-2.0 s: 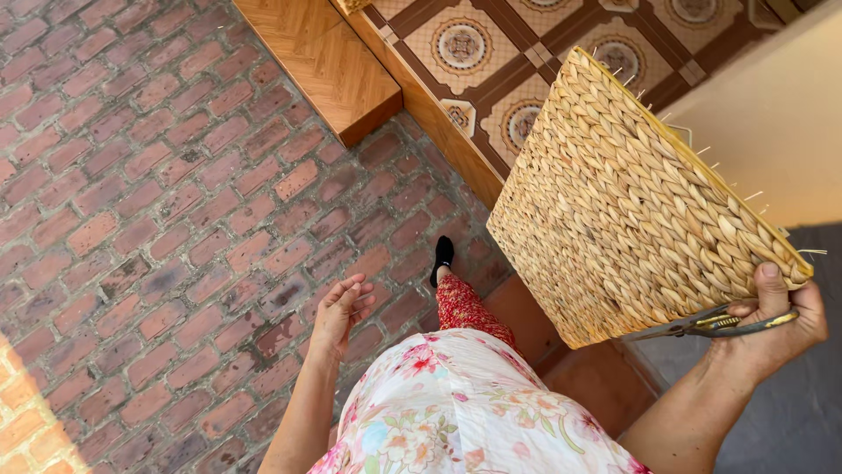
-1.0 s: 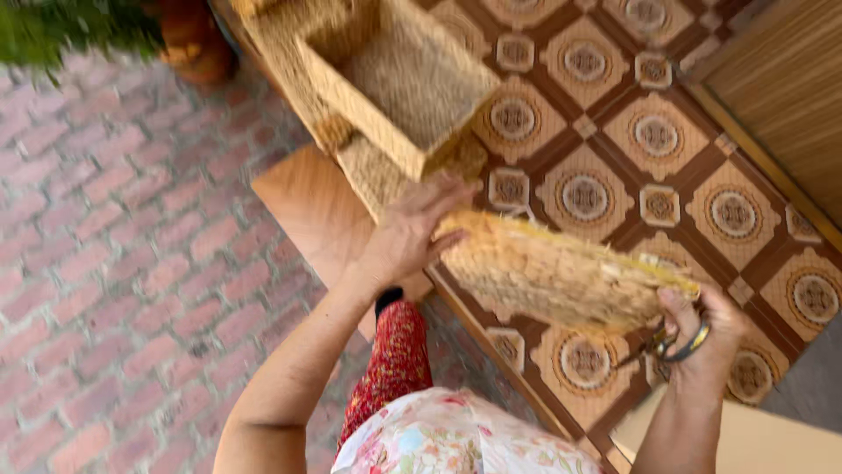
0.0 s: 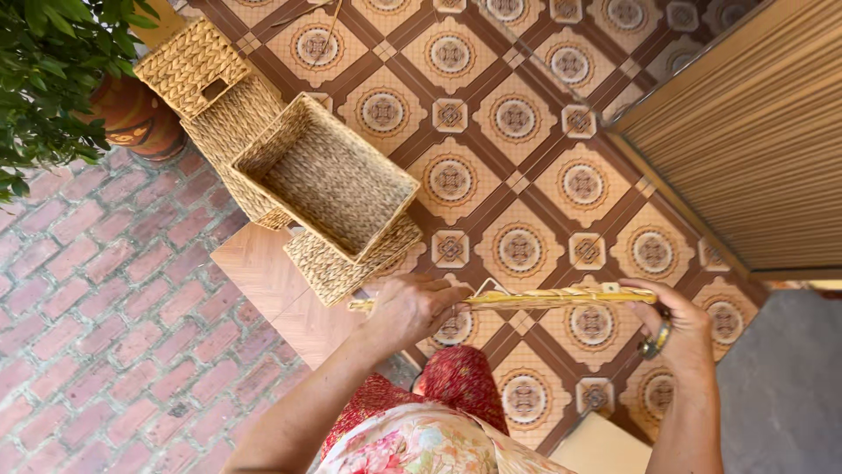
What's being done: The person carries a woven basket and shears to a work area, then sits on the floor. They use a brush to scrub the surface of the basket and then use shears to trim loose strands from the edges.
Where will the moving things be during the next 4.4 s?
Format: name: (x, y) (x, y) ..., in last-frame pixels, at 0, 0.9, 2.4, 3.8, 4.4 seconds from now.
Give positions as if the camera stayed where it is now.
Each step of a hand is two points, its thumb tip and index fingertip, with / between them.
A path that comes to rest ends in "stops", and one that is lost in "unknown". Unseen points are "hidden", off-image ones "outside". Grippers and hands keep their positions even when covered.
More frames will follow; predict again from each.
flat woven panel with yellow rim: (513, 299) (629, 44) outside outside outside
metal shears: (655, 337) (734, 144) outside (694, 147) (730, 242)
left hand: (460, 308)/(465, 288) (550, 105)/(539, 97) outside outside outside
right hand: (628, 305)/(631, 279) (714, 111)/(711, 94) outside (675, 173)/(660, 182) (714, 266)/(695, 271)

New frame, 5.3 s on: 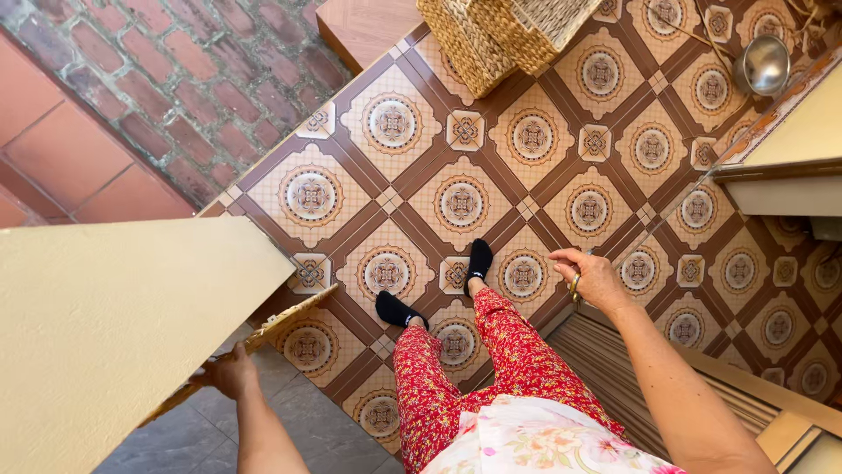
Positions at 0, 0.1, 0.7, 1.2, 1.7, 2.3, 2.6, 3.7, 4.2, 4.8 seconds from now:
flat woven panel with yellow rim: (243, 345) (244, 348) (319, 320) hidden hidden hidden hidden hidden hidden hidden
metal shears: (575, 286) (576, 285) (633, 252) (731, 250) (807, 189) outside outside outside outside outside
left hand: (238, 339)/(186, 360) (236, 343)/(186, 367) (383, 304)/(379, 297) (478, 230)/(469, 227) (591, 140)/(582, 135) (698, 90)/(688, 86) (755, 72)/(749, 66) outside outside outside
right hand: (556, 268)/(554, 257) (556, 267)/(554, 256) (619, 229)/(617, 218) (727, 225)/(725, 215) (812, 162)/(811, 154) outside outside outside outside outside

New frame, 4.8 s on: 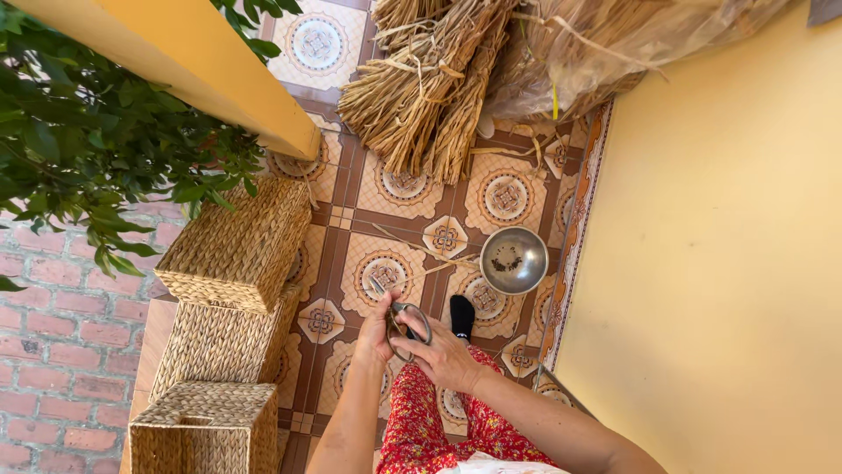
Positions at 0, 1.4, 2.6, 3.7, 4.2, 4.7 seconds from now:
metal shears: (400, 320) (348, 170) outside outside outside outside
left hand: (385, 293)/(397, 295) (353, 127)/(364, 124) outside outside outside outside
right hand: (418, 358)/(395, 340) (502, 211)/(496, 206) outside outside outside outside

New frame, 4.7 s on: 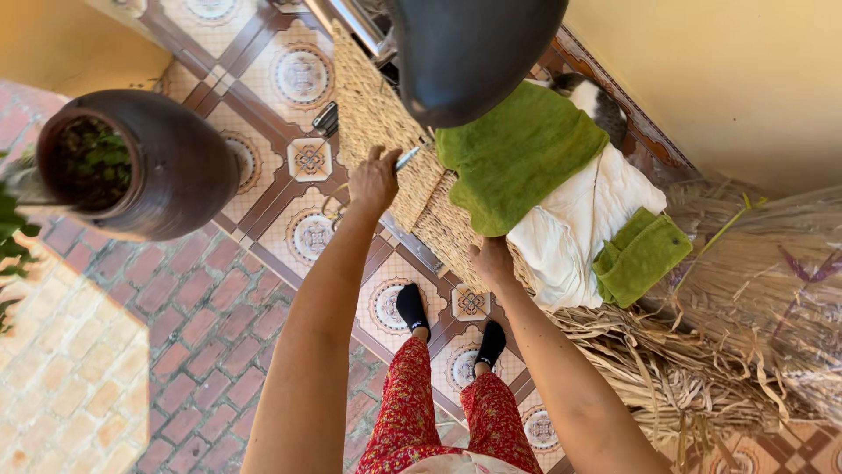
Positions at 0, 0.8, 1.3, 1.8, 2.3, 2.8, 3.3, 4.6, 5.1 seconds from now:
metal shears: (375, 178) (383, 228) (394, 307) (474, 422) outside outside outside outside outside
smaller flat woven panel: (379, 132) (368, 179) (382, 274) (479, 401) outside outside outside outside outside
larger flat woven panel: (460, 237) (446, 268) (449, 284) (468, 339) (523, 386) (547, 405) (594, 423) outside outside
left hand: (395, 164)/(398, 151) (394, 227)/(392, 223) (410, 307)/(408, 301) (500, 433)/(502, 424) outside outside outside outside outside
right hand: (471, 248)/(489, 220) (459, 269)/(460, 258) (472, 329)/(470, 300) (513, 402)/(507, 379) outside/(599, 465) outside outside outside outside

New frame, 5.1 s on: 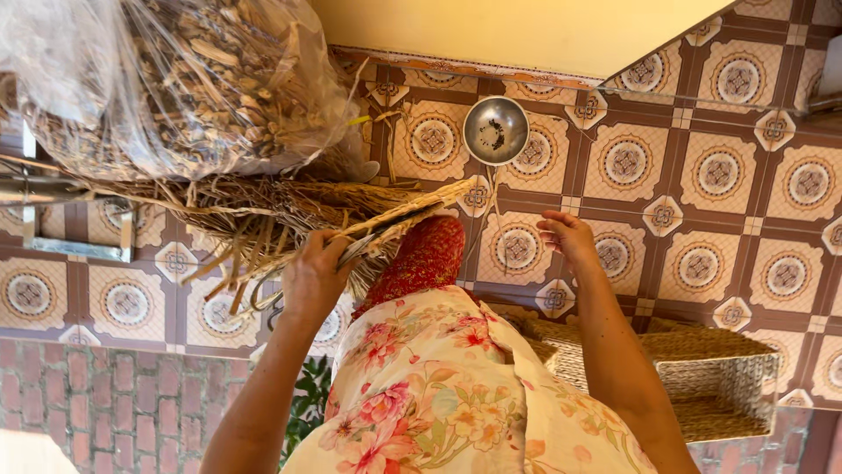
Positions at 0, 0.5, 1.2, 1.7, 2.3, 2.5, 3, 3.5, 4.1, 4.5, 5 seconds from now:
metal shears: (316, 270) (381, 216) (492, 221) (556, 277) (564, 306) (555, 303) (512, 309) (505, 325) (511, 323) (510, 322) (502, 320)
smaller flat woven panel: (362, 250) (404, 204) (493, 214) (548, 239) (561, 298) (559, 299) (508, 295) (502, 303) (521, 302) (519, 300) (497, 301)
larger flat woven panel: (382, 221) (418, 168) (475, 176) (524, 235) (529, 283) (523, 285) (473, 279) (460, 284) (474, 276) (469, 272) (452, 276)
steel bowl: (496, 130) (496, 130) (496, 130) (496, 130) (496, 130) (496, 130) (496, 130) (496, 130) (483, 112) (481, 119) (481, 119)
left hand: (359, 261)/(344, 244) (419, 198)/(407, 185) (502, 205)/(482, 205) (557, 252)/(540, 260) (563, 289)/(552, 300) (553, 288)/(545, 298) (507, 292)/(501, 302) (497, 305)/(491, 318) (494, 298)/(492, 313) (496, 297)/(492, 312) (491, 299)/(482, 311)
right hand: (549, 222)/(546, 215) (537, 105)/(530, 103) (568, 65)/(559, 68) (575, 100)/(567, 104) (586, 159)/(579, 163) (566, 163)/(561, 167) (529, 161)/(526, 162) (522, 171)/(513, 171) (479, 156)/(468, 160) (480, 163)/(474, 165) (386, 178)/(386, 166)

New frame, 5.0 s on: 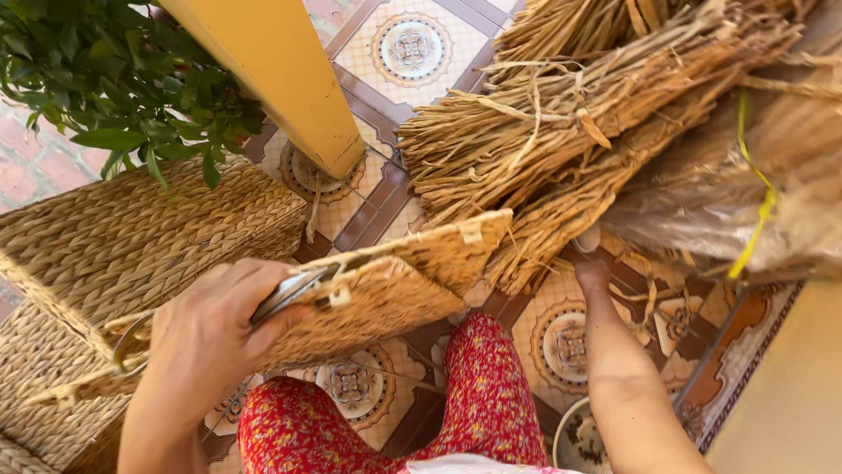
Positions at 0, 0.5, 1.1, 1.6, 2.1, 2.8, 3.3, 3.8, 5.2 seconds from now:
metal shears: (237, 313) (239, 314) (238, 332) (294, 282) (321, 243) (321, 321) (317, 331) (223, 334) hidden
smaller flat woven panel: (296, 327) (271, 316) (267, 363) (316, 333) (333, 305) (341, 370) (325, 374) (263, 395) hidden
larger flat woven panel: (421, 253) (392, 253) (403, 287) (378, 266) (272, 255) (419, 306) (403, 311) (352, 345) hidden
white scrub brush: (587, 238) (591, 262) (597, 293) (548, 339) (492, 308) (445, 331) (449, 334) (471, 338) (431, 284)
left hand: (311, 314)/(295, 276) (312, 311)/(296, 282) (325, 319)/(300, 282) (357, 283)/(341, 258) (378, 232)/(370, 223) (371, 303)/(366, 294) (372, 313)/(364, 310) (317, 343)/(286, 304) unknown
right hand: (569, 251)/(580, 260) (547, 216)/(571, 215) (584, 287)/(581, 292) (539, 350)/(526, 345) (482, 325)/(475, 307) (437, 340)/(435, 338) (445, 345)/(438, 340) (465, 359)/(459, 340) (424, 298)/(410, 280)

